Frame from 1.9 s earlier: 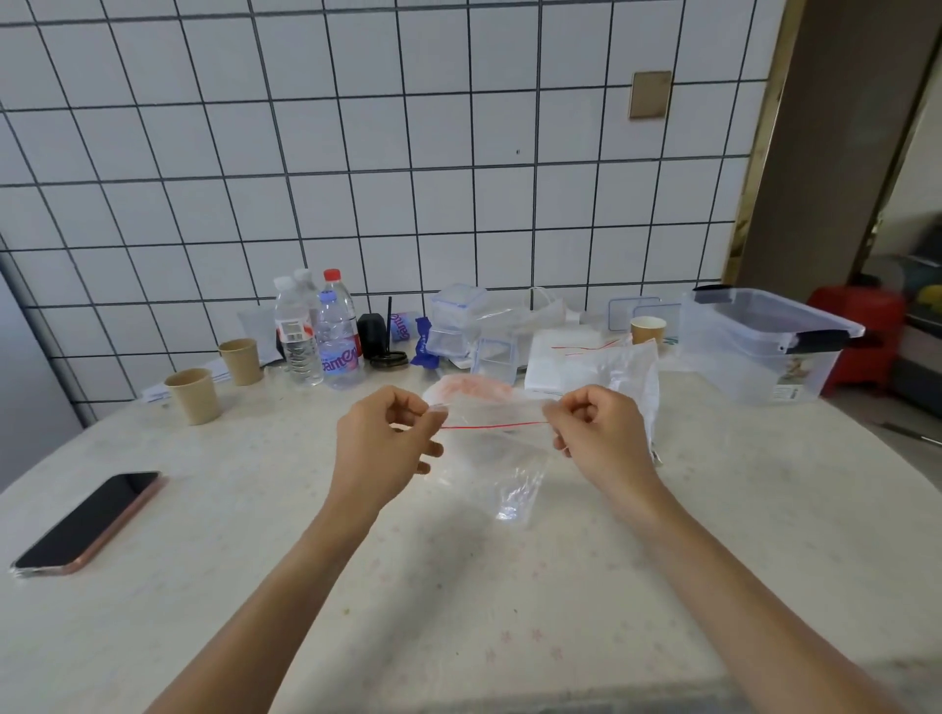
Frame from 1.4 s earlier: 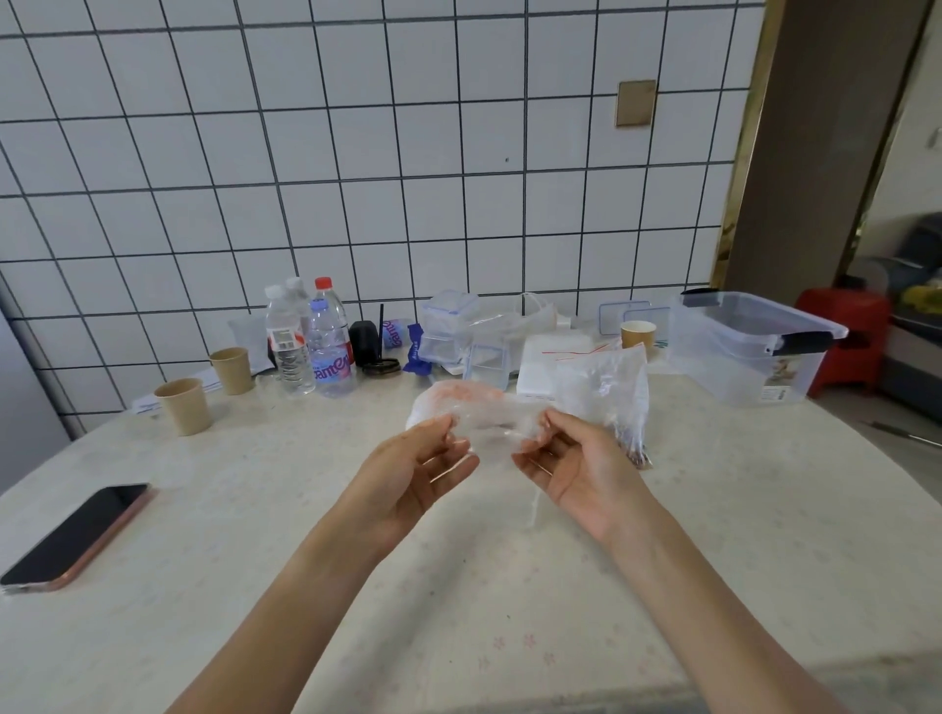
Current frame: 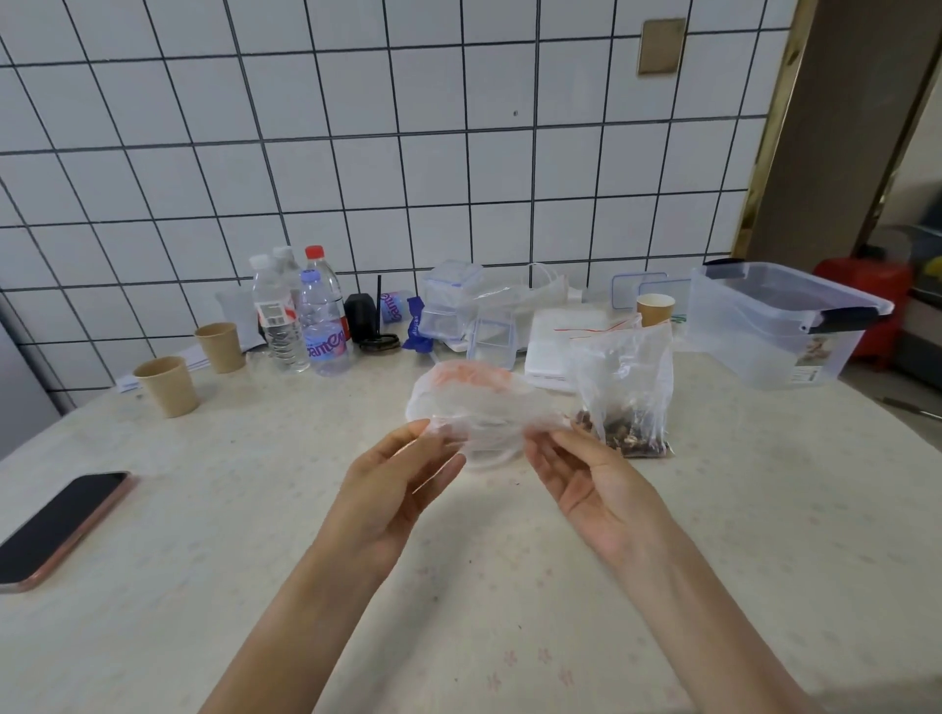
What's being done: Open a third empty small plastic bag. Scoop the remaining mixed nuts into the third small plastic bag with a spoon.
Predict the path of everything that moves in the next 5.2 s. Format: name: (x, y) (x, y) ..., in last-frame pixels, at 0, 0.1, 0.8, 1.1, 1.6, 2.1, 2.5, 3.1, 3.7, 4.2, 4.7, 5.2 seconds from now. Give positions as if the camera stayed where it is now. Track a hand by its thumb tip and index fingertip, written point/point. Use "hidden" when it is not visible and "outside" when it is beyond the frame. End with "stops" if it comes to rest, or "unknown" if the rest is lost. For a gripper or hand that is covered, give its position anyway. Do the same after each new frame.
small clear zip bag with red seal: (497, 427) (496, 425) (499, 436) (500, 427) (492, 445) (496, 460) (495, 450) (488, 460) (498, 500) (494, 532) stops
left hand: (444, 433)/(451, 425) (443, 431)/(451, 420) (474, 447)/(478, 431) (466, 438)/(438, 466) (443, 444)/(440, 442) (452, 441)/(453, 456) (478, 467)/(470, 450) (431, 454)/(426, 433) (475, 503)/(488, 475) (475, 553)/(471, 511) (446, 470)/(415, 488) (444, 380)/(430, 397)
right hand: (543, 432)/(540, 417) (547, 424)/(542, 423) (532, 437)/(534, 434) (530, 440)/(533, 439) (539, 449)/(540, 436) (538, 438)/(530, 438) (513, 463)/(515, 446) (550, 453)/(555, 448) (544, 481)/(496, 497) (515, 530)/(508, 519) (535, 455)/(540, 461) (508, 420)/(538, 421)

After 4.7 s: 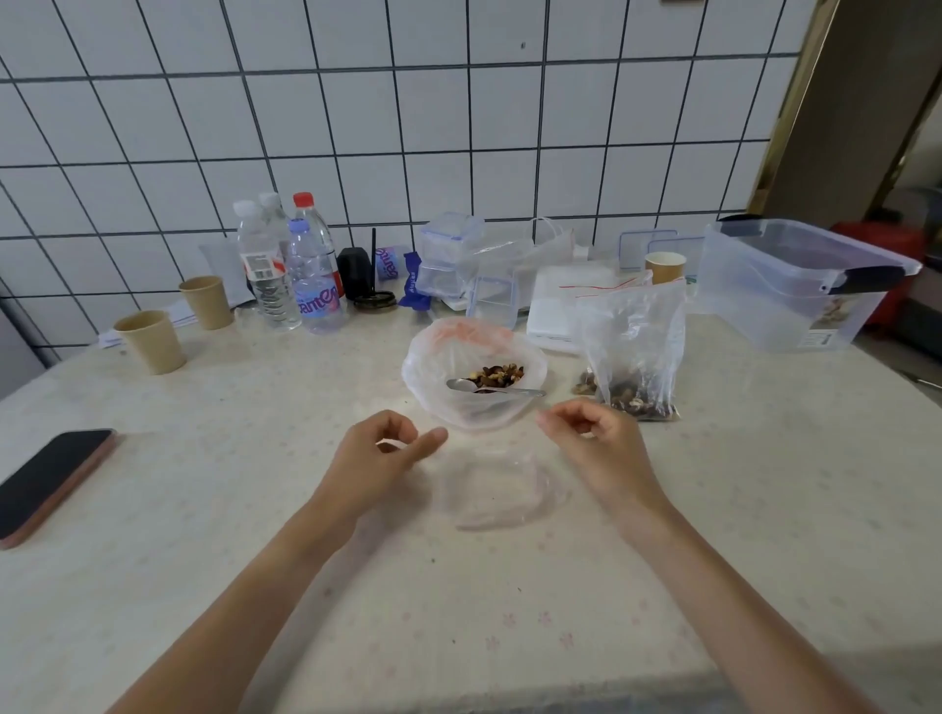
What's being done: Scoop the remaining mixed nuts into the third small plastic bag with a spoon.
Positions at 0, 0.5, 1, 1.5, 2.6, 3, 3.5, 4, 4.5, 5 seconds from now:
small clear zip bag with red seal: (497, 490) (497, 490) (497, 490) (497, 490) (497, 490) (497, 490) (492, 484) (499, 499) (497, 457) (497, 464)
metal spoon: (484, 389) (484, 389) (501, 340) (523, 336) (527, 370) (518, 364) (553, 396) (551, 467) (538, 454) (537, 353)
left hand: (445, 430)/(412, 448) (442, 337)/(428, 355) (440, 369)/(447, 363) (441, 364)/(453, 349) (453, 359)/(428, 338) (420, 376)/(402, 359) (476, 441)/(476, 447) (483, 455)/(486, 460) (481, 421)/(482, 422) (437, 349)/(399, 361)
right hand: (538, 416)/(543, 422) (509, 380)/(540, 382) (545, 339)/(528, 344) (544, 331)/(543, 344) (567, 370)/(545, 374) (575, 357)/(550, 361) (620, 362)/(585, 376) (617, 416)/(588, 436) (589, 412)/(561, 431) (594, 329)/(568, 342)

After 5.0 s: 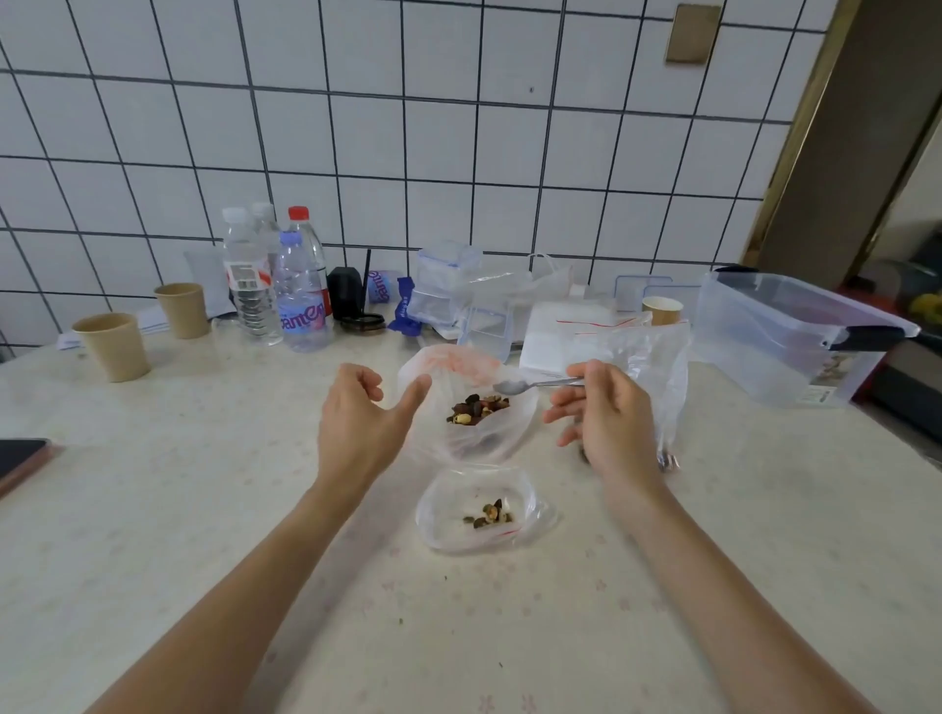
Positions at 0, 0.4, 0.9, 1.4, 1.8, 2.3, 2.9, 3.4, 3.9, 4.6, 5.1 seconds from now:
small clear zip bag with red seal: (478, 509) (478, 509) (478, 509) (478, 509) (478, 509) (478, 509) (479, 511) (495, 505) (500, 516) stops
metal spoon: (540, 384) (514, 403) (512, 414) (501, 423) (513, 416) (521, 393) (552, 454) (547, 504) (543, 444) (518, 394) (526, 403)
left hand: (425, 375)/(382, 386) (427, 385)/(424, 402) (436, 392)/(447, 388) (429, 399)/(446, 386) (423, 380)/(419, 375) (427, 375)/(398, 352) (472, 472)/(465, 478) (480, 460)/(477, 471) (475, 423)/(472, 425) (467, 370)/(452, 327) (483, 348)/(481, 354)
right hand: (595, 365)/(566, 378) (521, 379)/(522, 398) (557, 389)/(533, 407) (538, 401)/(512, 419) (559, 405)/(532, 417) (581, 385)/(551, 395) (628, 428)/(595, 447) (595, 507)/(574, 512) (628, 403)/(590, 428) (544, 368)/(527, 386) (565, 371)/(542, 396)

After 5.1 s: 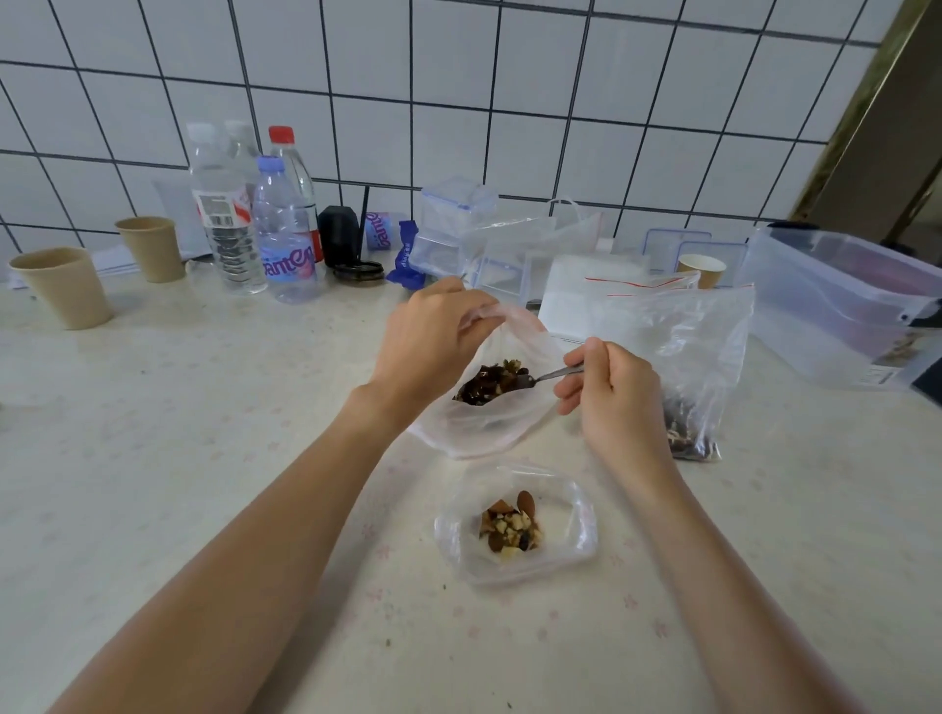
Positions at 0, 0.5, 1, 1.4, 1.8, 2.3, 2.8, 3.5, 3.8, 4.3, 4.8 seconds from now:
metal spoon: (548, 377) (544, 385) (540, 383) (540, 368) (586, 402) (560, 535) (569, 404) (537, 392) (534, 394) (524, 399) (535, 394)
white and pink plastic bag of mixed nuts: (484, 383) (494, 386) (484, 384) (477, 378) (464, 371) (464, 371) (464, 371) (479, 378) (492, 384) (479, 381) (474, 377)
left hand: (499, 308)/(496, 314) (502, 318)/(509, 304) (491, 314)/(495, 299) (452, 327)/(456, 300) (480, 449)/(466, 459) (464, 454)/(464, 465) (418, 368)/(397, 387) (429, 357)/(427, 352) (433, 380)/(450, 342) (428, 365)/(416, 353) (406, 358)/(415, 342)
right hand: (599, 341)/(569, 369) (595, 360)/(561, 380) (598, 376)/(561, 384) (619, 357)/(577, 369) (692, 371)/(644, 394) (644, 524)/(588, 526) (674, 370)/(619, 400) (584, 340)/(556, 379) (590, 353)/(557, 383) (569, 362)/(537, 391) (593, 373)/(557, 389)

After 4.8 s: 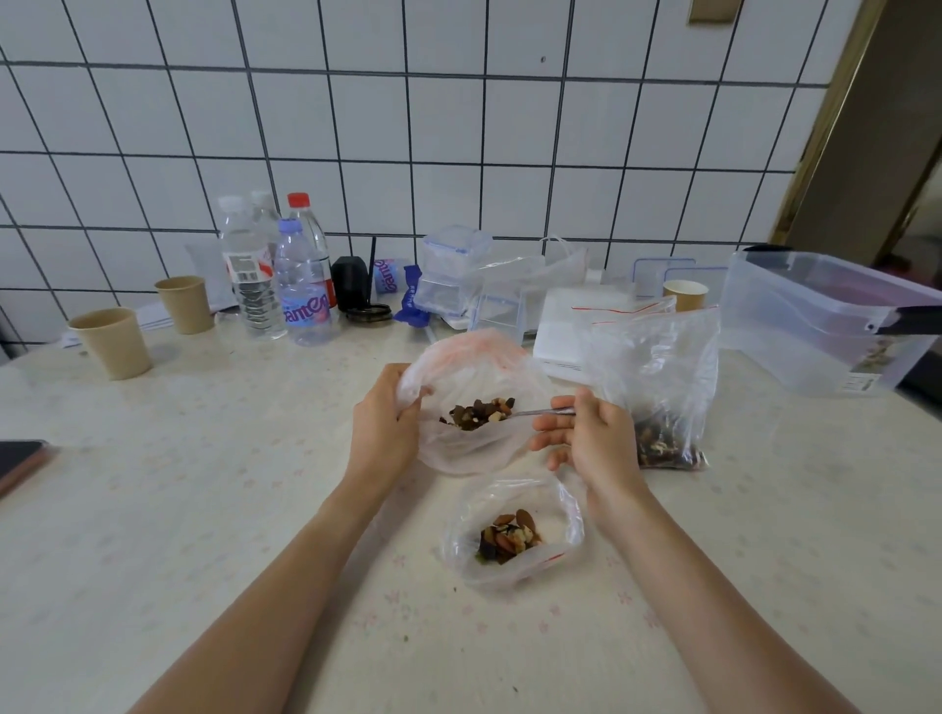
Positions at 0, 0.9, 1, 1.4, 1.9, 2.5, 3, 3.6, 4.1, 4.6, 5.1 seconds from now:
metal spoon: (531, 414) (576, 443) (583, 479) (598, 546) (575, 446) (522, 407) (527, 413) (521, 420) (532, 409) (554, 382) (569, 509)
left hand: (413, 388)/(420, 373) (470, 476)/(466, 491) (482, 496)/(472, 513) (476, 481)/(475, 504) (463, 468)/(448, 489) (441, 387)/(404, 388) (434, 390)/(440, 386) (438, 409)/(450, 384) (424, 383)/(415, 360) (425, 361)/(404, 330) (463, 475)/(453, 508)
right hand: (582, 392)/(550, 408) (668, 407)/(622, 435) (673, 442)/(632, 472) (646, 568)/(630, 549) (669, 419)/(623, 446) (549, 362)/(537, 392) (572, 364)/(551, 396) (551, 398)/(531, 412) (575, 400)/(551, 406) (622, 367)/(596, 379) (647, 466)/(619, 493)

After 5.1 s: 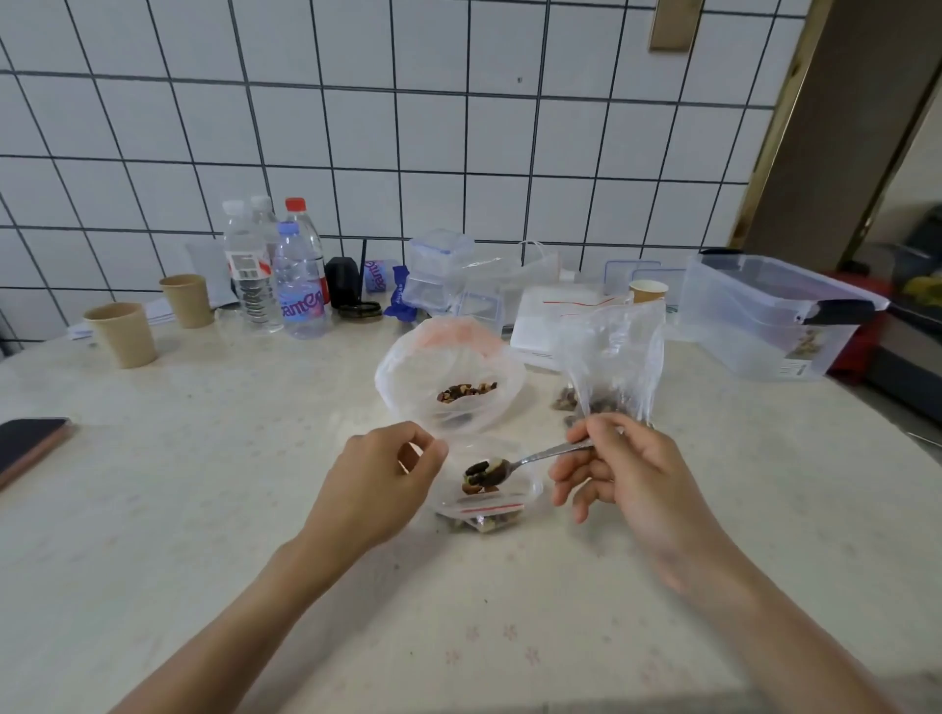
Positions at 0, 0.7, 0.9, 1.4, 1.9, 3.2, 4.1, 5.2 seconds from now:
metal spoon: (530, 459) (520, 416) (515, 385) (491, 391) (497, 389) (499, 389) (540, 461) (511, 379)
left hand: (444, 436)/(436, 464) (417, 416)/(410, 458) (397, 384)/(377, 420) (420, 391)/(411, 381) (414, 376)/(415, 372) (397, 363)/(400, 373) (437, 430)/(427, 444) (394, 367)/(364, 380)
right hand: (592, 422)/(570, 445) (589, 389)/(565, 411) (575, 362)/(549, 380) (514, 355)/(502, 380) (523, 361)/(508, 384) (534, 378)/(516, 387) (605, 420)/(580, 448) (569, 354)/(545, 373)

